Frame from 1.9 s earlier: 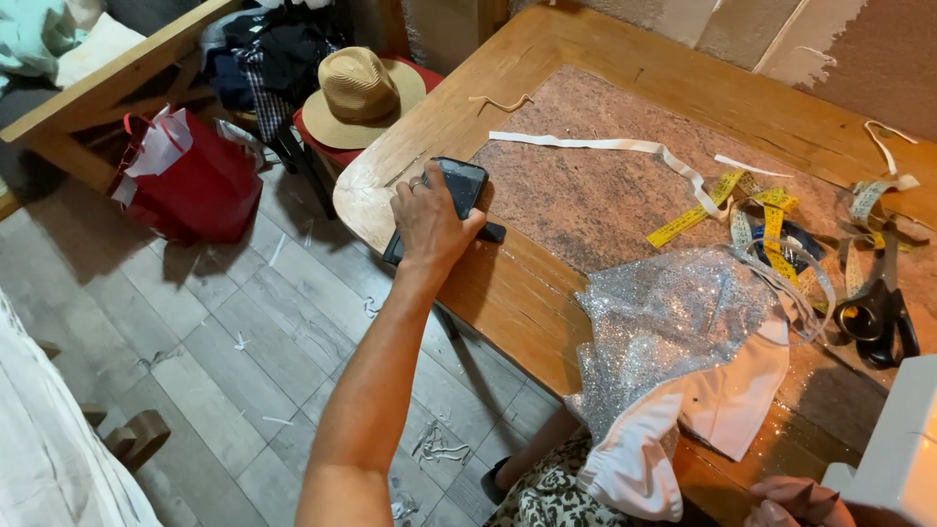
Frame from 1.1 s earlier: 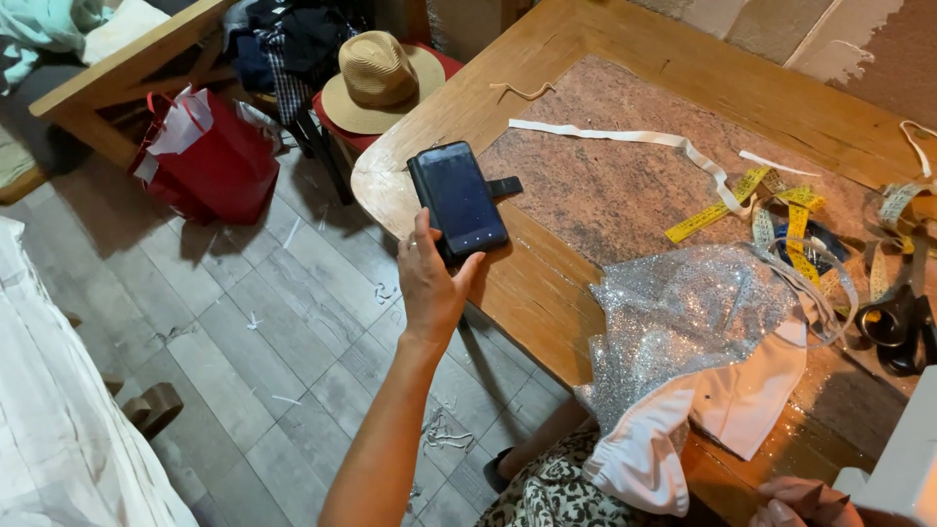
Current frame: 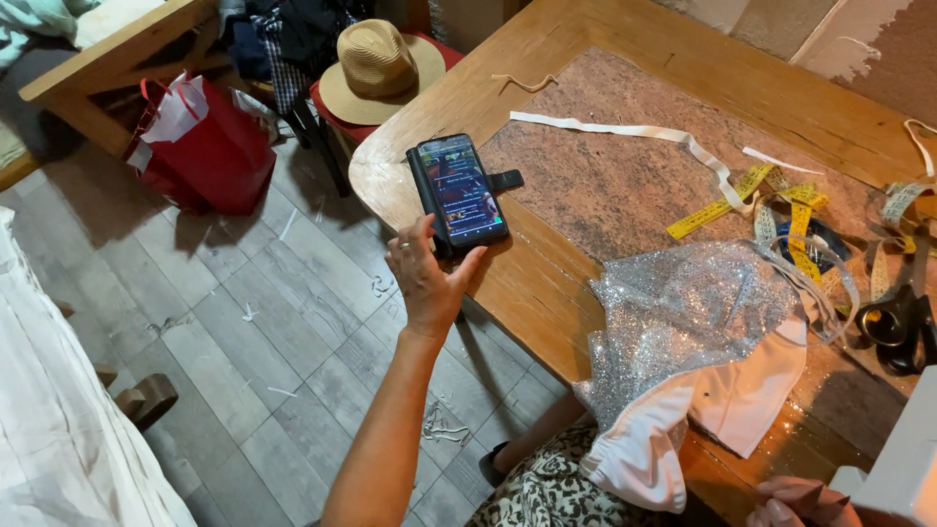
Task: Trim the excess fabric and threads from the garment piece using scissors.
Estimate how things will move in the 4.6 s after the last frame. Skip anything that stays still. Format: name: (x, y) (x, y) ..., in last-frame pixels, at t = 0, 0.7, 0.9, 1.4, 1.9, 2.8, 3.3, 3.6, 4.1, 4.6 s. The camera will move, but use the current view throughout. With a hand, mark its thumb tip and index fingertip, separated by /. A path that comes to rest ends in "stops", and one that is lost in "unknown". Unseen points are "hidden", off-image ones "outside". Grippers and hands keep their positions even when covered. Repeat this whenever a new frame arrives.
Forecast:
smartphone in black flip case: (458, 192) (458, 191) (458, 191) (458, 191) (458, 191) (458, 191) (458, 191) (458, 191) (460, 189) (535, 229)
blue-handled thread snips: hidden hidden hidden hidden hidden hidden hidden (800, 435) (774, 383) (781, 403)
left hand: (482, 250)/(433, 220) (473, 253)/(438, 227) (472, 252)/(438, 228) (470, 252)/(447, 231) (466, 252)/(449, 236) (485, 256)/(456, 231) (488, 255)/(458, 225) (420, 211)/(402, 194) (423, 191)/(425, 190) (500, 242)/(502, 235)
right hand: (774, 502)/(771, 489) (769, 500)/(767, 491) (769, 501)/(769, 491) (768, 499)/(766, 491) (767, 500)/(767, 491) (767, 499)/(765, 493) (766, 497)/(765, 493) (781, 437)/(778, 411) (780, 398)/(778, 356) (561, 265)/(563, 234)

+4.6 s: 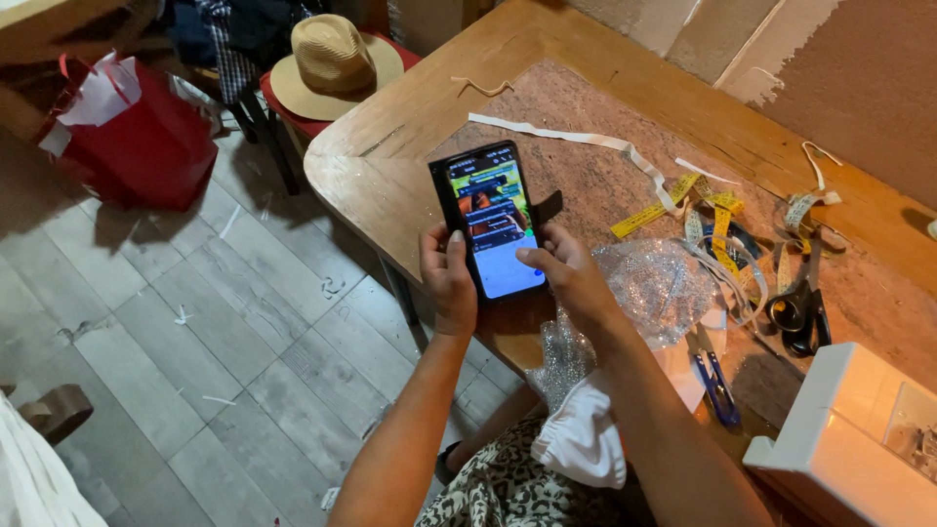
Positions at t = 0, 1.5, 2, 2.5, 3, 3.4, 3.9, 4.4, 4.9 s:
right hand: (515, 254)/(518, 226) (528, 303)/(521, 246) (522, 291)/(518, 244) (488, 296)/(519, 242) (510, 292)/(517, 244) (497, 304)/(517, 245) (500, 306)/(515, 246) (517, 281)/(510, 245) (491, 302)/(516, 246)

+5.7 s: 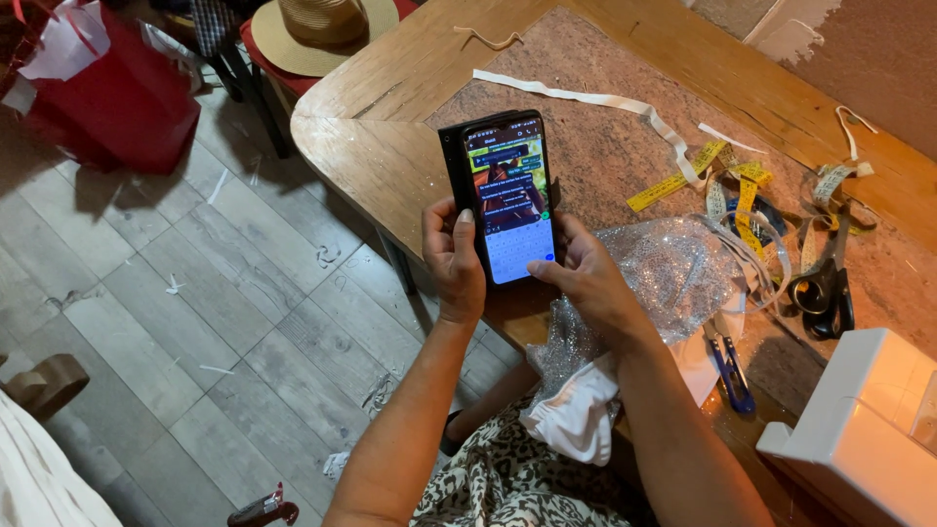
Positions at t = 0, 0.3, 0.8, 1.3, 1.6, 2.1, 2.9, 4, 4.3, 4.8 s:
left hand: (467, 212)/(472, 205) (469, 215)/(474, 207) (471, 215)/(475, 206) (472, 215)/(474, 207) (469, 214)/(472, 206) (471, 215)/(474, 206) (475, 217)/(477, 209) (470, 215)/(473, 209) (475, 217)/(478, 210) (456, 198)/(454, 194)
right hand: (523, 271)/(528, 221) (545, 234)/(537, 216) (546, 232)/(535, 222) (518, 267)/(534, 227) (539, 246)/(530, 221) (529, 264)/(530, 223) (506, 258)/(538, 224) (546, 244)/(538, 223) (563, 228)/(546, 218) (580, 243)/(565, 223)

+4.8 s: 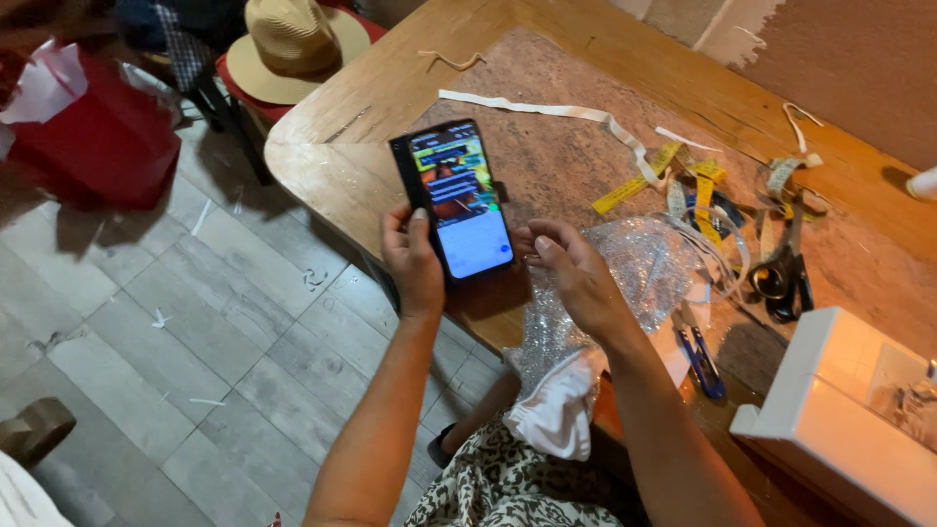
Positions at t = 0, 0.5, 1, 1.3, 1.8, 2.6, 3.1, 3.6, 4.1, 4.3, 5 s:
smartphone in black flip case: (458, 201) (393, 177) (402, 182) stops
silver sparkly and white garment piece: (632, 297) (632, 297) (632, 297) (637, 305) (615, 302) (761, 244) (617, 318) (626, 310) (629, 308) (627, 307) (621, 309)
blue-handled thread snips: (698, 354) (710, 331) (709, 323) (734, 327) (714, 295) outside (714, 280) (689, 347) (675, 342) (679, 342) (742, 363)
left hand: (422, 210)/(421, 206) (360, 169)/(355, 166) (523, 274)/(519, 261) (630, 363)/(626, 326) (628, 354)/(619, 335) (749, 232)/(746, 248) (602, 380)/(608, 366) (590, 362)/(601, 352) (590, 382)/(601, 366) (579, 370)/(590, 361) (573, 355)/(582, 352)
right hand: (538, 243)/(526, 225) (698, 343)/(708, 322) (714, 358)/(722, 334) (729, 361)/(740, 331) (669, 299)/(700, 302) outside (670, 279)/(692, 285) (666, 337)/(650, 342) (658, 334)/(642, 347) (663, 334)/(643, 341) (706, 349)/(705, 349)

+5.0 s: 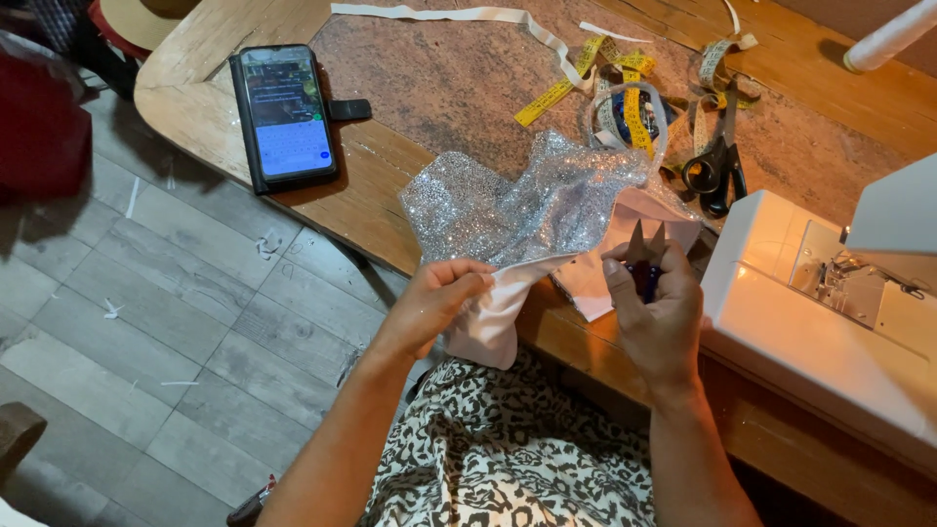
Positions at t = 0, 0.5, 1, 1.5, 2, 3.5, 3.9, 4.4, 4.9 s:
silver sparkly and white garment piece: (537, 227) (537, 228) (538, 233) (540, 238) (540, 236) (541, 237) (542, 236) (544, 236) (559, 216)
blue-handled thread snips: (644, 261) (598, 266) (607, 258) (541, 303) (541, 300) (541, 301) (540, 301) (539, 297) (570, 271)
left hand: (487, 281)/(499, 277) (486, 278)/(498, 275) (503, 289)/(512, 286) (498, 289)/(515, 288) (502, 285)/(517, 284) (503, 289)/(514, 285) (501, 288)/(512, 285) (505, 287)/(514, 284) (528, 283)/(526, 286)
right hand: (613, 254)/(614, 254) (561, 264)/(576, 245) (588, 255)/(602, 249) (526, 305)/(542, 313) (531, 304)/(548, 313) (529, 304)/(546, 313) (526, 303)/(544, 313) (521, 294)/(531, 308) (538, 282)/(546, 272)

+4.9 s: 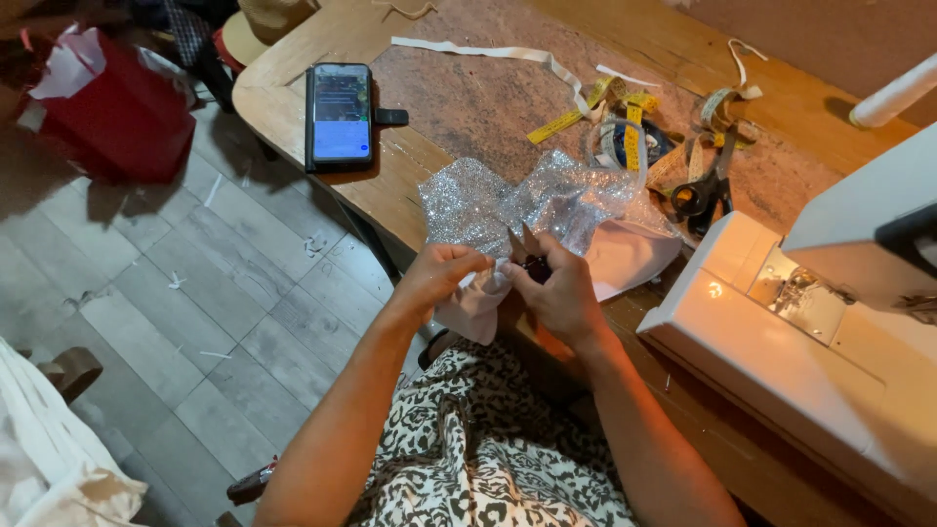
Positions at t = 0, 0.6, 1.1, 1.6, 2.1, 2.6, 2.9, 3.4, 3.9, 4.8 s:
silver sparkly and white garment piece: (539, 220) (541, 235) (543, 233) (534, 234) (524, 234) (515, 223) (507, 232) (494, 224) (489, 218) (475, 208)
blue-handled thread snips: (530, 256) (524, 265) (531, 268) (532, 260) (527, 267) (507, 264) (542, 295) (502, 282) (495, 265) (494, 253)
left hand: (492, 263)/(493, 269) (507, 277)/(496, 281) (502, 276)/(489, 286) (506, 286)/(501, 286) (496, 291)/(490, 294) (482, 286)/(479, 282) (479, 297)/(480, 293) (473, 290)/(473, 290) (471, 274)/(471, 277) (449, 269)/(466, 258)
right hand: (500, 263)/(510, 256) (502, 281)/(511, 282) (505, 283)/(513, 286) (509, 279)/(518, 286) (504, 276)/(513, 287) (495, 272)/(516, 268) (508, 294)/(514, 275) (473, 278)/(479, 277) (467, 258)/(475, 272) (484, 253)/(467, 255)

